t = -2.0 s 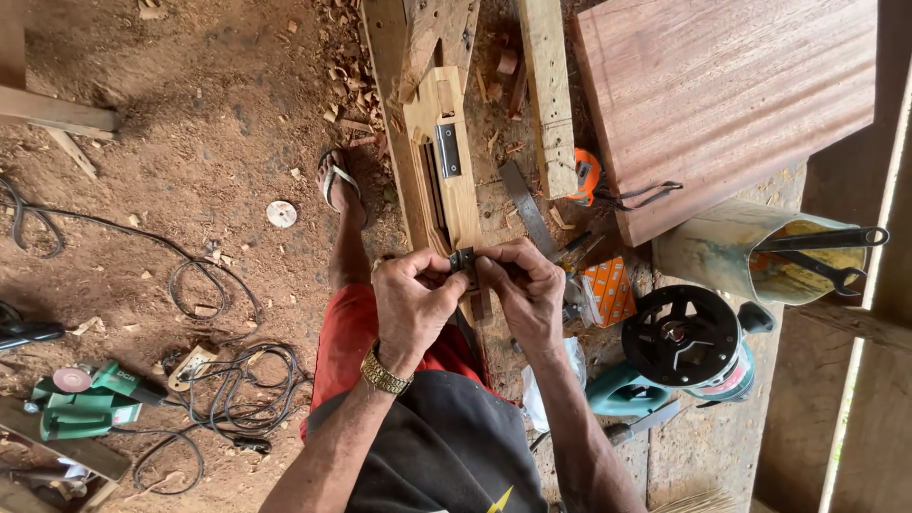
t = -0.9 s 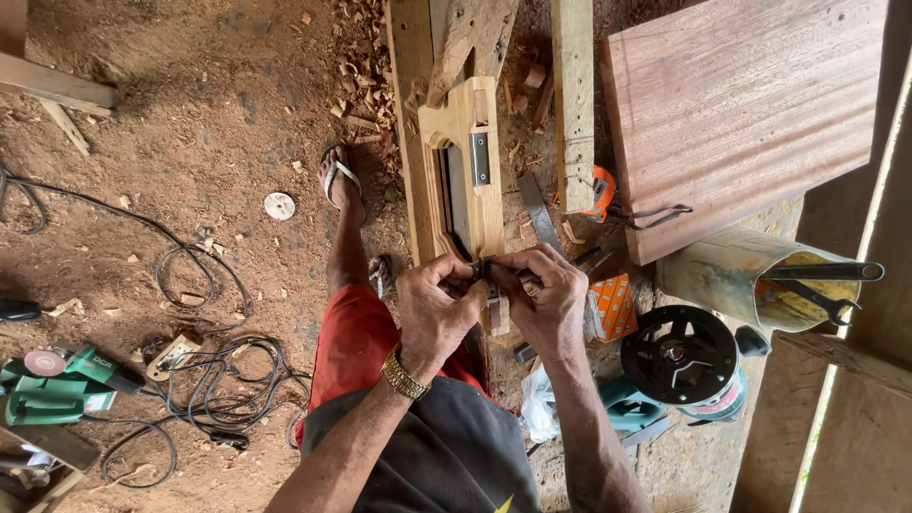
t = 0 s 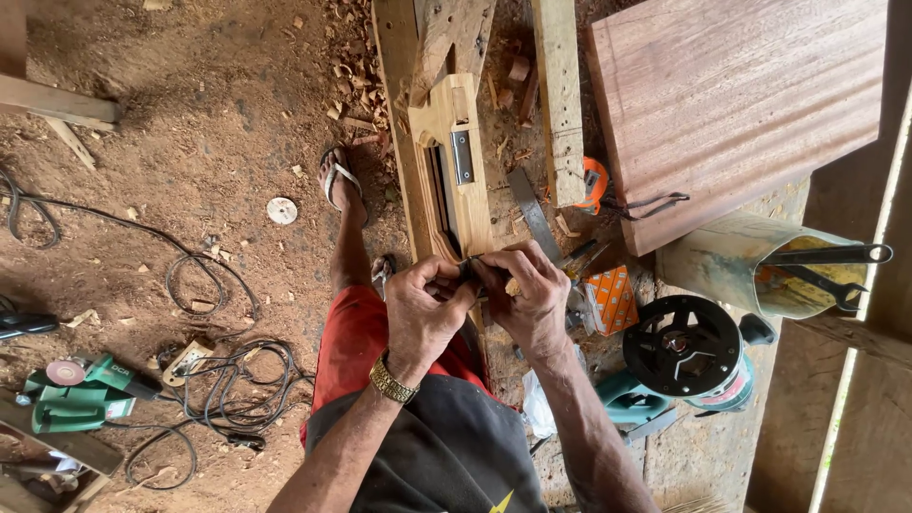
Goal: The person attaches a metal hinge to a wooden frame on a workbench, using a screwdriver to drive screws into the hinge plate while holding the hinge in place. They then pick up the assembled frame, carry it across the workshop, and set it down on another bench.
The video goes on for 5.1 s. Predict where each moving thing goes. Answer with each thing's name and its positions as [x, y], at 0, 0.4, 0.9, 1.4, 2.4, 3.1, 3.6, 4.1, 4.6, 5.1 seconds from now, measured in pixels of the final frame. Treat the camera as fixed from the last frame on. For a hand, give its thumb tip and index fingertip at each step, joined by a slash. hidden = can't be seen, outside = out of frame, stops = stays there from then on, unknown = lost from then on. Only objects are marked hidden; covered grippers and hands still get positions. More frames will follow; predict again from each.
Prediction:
claw hammer: hidden hidden outside [571, 510] [554, 494] stops
small metal hinge: [469, 269] [467, 269] [474, 279] [480, 278] [486, 288] [489, 284] [489, 285] [485, 281] stops
small dark screw: hidden hidden hidden hidden hidden [576, 398] [546, 361] [502, 305] [505, 306] [496, 312]
right hand: [485, 275]/[490, 257] [483, 284]/[489, 262] [548, 324]/[566, 319] [594, 491]/[591, 511] [558, 402]/[561, 401] [585, 412]/[578, 397] [563, 382]/[554, 388] [512, 315]/[505, 304] [513, 320]/[515, 297] [504, 321]/[506, 315]

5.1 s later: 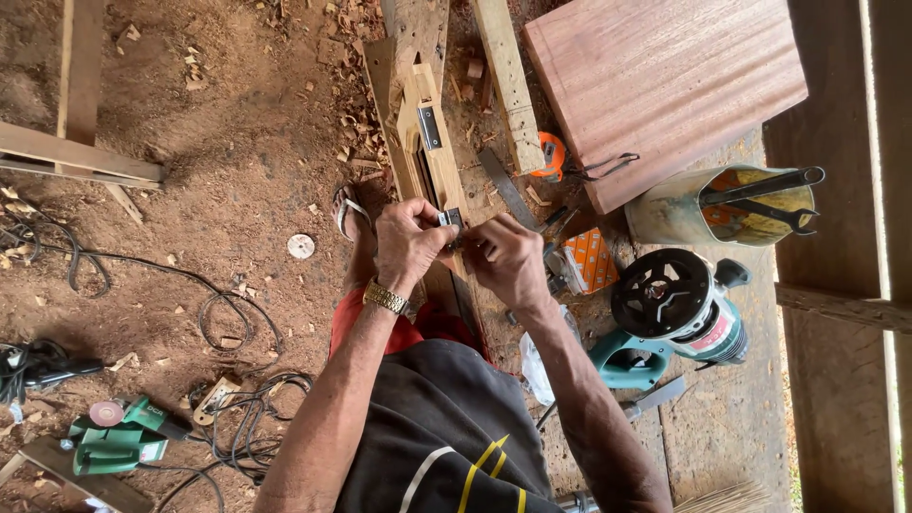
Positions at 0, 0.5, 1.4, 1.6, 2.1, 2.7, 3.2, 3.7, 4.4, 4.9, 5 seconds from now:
claw hammer: [579, 503] [579, 503] [579, 503] [579, 503] [579, 503] [579, 503] [588, 507] [565, 322] [512, 256] [498, 248] [486, 236]
left hand: [449, 227]/[438, 226] [451, 228]/[437, 229] [451, 226]/[440, 227] [450, 227]/[439, 226] [453, 228]/[442, 228] [450, 225]/[442, 219] [448, 219]/[440, 211] [460, 211]/[448, 210] [452, 210]/[443, 212] [452, 211]/[442, 211] [440, 213]/[432, 215]
right hand: [470, 248]/[467, 238] [468, 244]/[469, 231] [477, 248]/[471, 235] [474, 247]/[470, 234] [469, 246]/[470, 235] [611, 411]/[616, 425] [597, 486]/[593, 497] [575, 356]/[577, 322] [518, 295]/[520, 253] [513, 292]/[511, 239] [495, 276]/[495, 231]

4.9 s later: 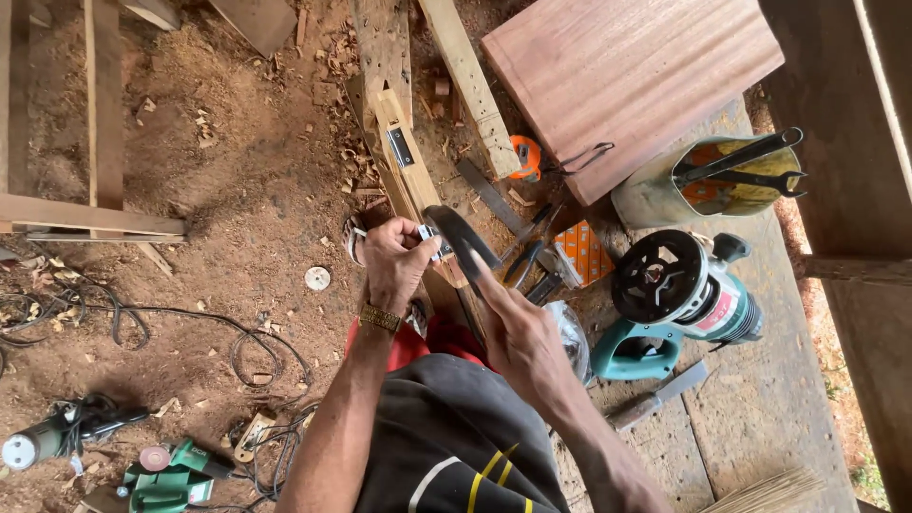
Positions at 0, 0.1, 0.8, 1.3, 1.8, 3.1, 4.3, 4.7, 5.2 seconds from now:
claw hammer: [472, 262] [462, 252] [471, 259] [505, 291] [492, 282] [653, 482] [620, 470] stops
yellow and black screwdriver: [523, 261] [523, 261] [523, 261] [523, 261] [523, 261] [523, 261] [487, 278] [494, 257] [484, 262]
left hand: [434, 233]/[426, 234] [427, 236]/[420, 239] [434, 237]/[427, 241] [434, 229]/[426, 238] [429, 224]/[424, 232] [438, 232]/[429, 237] [433, 241]/[422, 255] stops
right hand: [486, 302]/[475, 252] [472, 289]/[465, 246] [487, 291]/[482, 247] [510, 337]/[510, 298] [497, 335]/[493, 291] [643, 475]/[673, 491] [469, 297]/[492, 267] [455, 275]/[467, 268] [480, 288]/[512, 257]

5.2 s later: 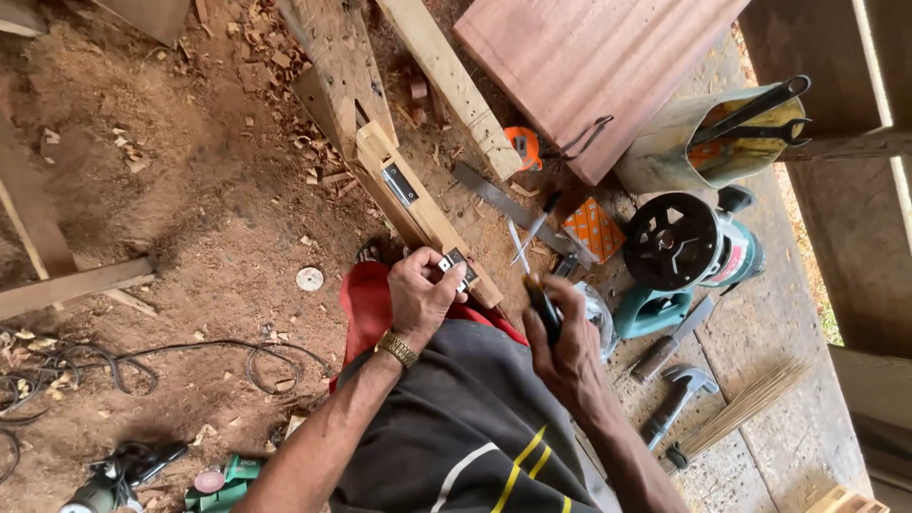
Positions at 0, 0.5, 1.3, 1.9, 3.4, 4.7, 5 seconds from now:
yellow and black screwdriver: [534, 289] [513, 332] [503, 319] [486, 289] [497, 284] [498, 293] [499, 301]
right hand: [531, 312]/[558, 273] [515, 360]/[518, 328] [520, 348]/[509, 321] [519, 321]/[506, 311] [536, 319]/[493, 290] [523, 294]/[527, 263] [542, 329]/[516, 310]

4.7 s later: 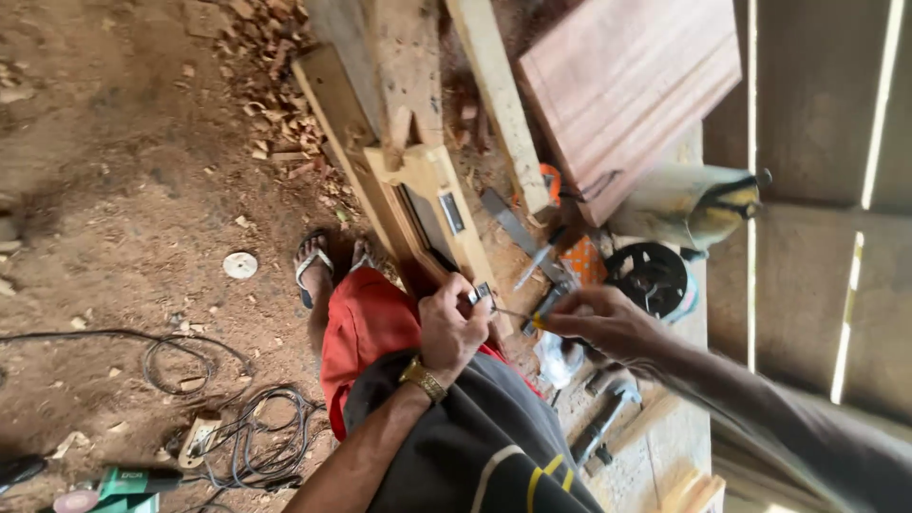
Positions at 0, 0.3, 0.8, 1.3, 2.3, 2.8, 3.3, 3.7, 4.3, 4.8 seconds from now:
right hand: [562, 327]/[565, 296] [571, 360]/[547, 339] [546, 330]/[549, 323] [569, 343]/[543, 315] [540, 342]/[543, 313] [554, 333]/[525, 305] [565, 352]/[531, 317] [544, 327]/[537, 327] [544, 342]/[523, 319] [542, 343]/[543, 326]

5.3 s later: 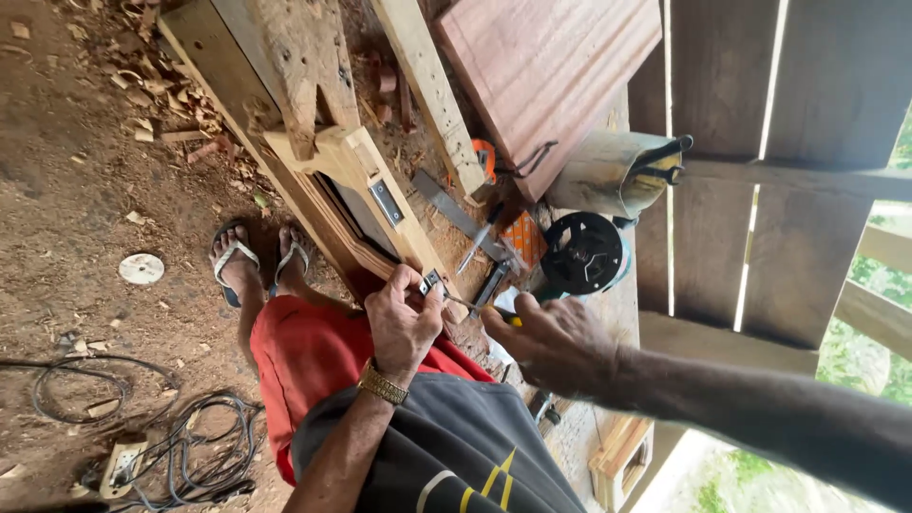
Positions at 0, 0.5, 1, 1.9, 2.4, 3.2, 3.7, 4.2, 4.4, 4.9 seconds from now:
yellow and black screwdriver: [493, 315] [489, 309] [484, 305] [488, 315] [485, 309] [489, 313] [486, 310] [486, 310] [479, 301] [482, 313]
right hand: [517, 338]/[480, 305] [503, 344]/[485, 308] [484, 319]/[480, 305] [498, 321]/[491, 313] [510, 335]/[486, 307] [512, 337]/[489, 307] [506, 361]/[485, 318] [489, 341]/[487, 307] [508, 325]/[478, 297] [490, 318]/[491, 315]

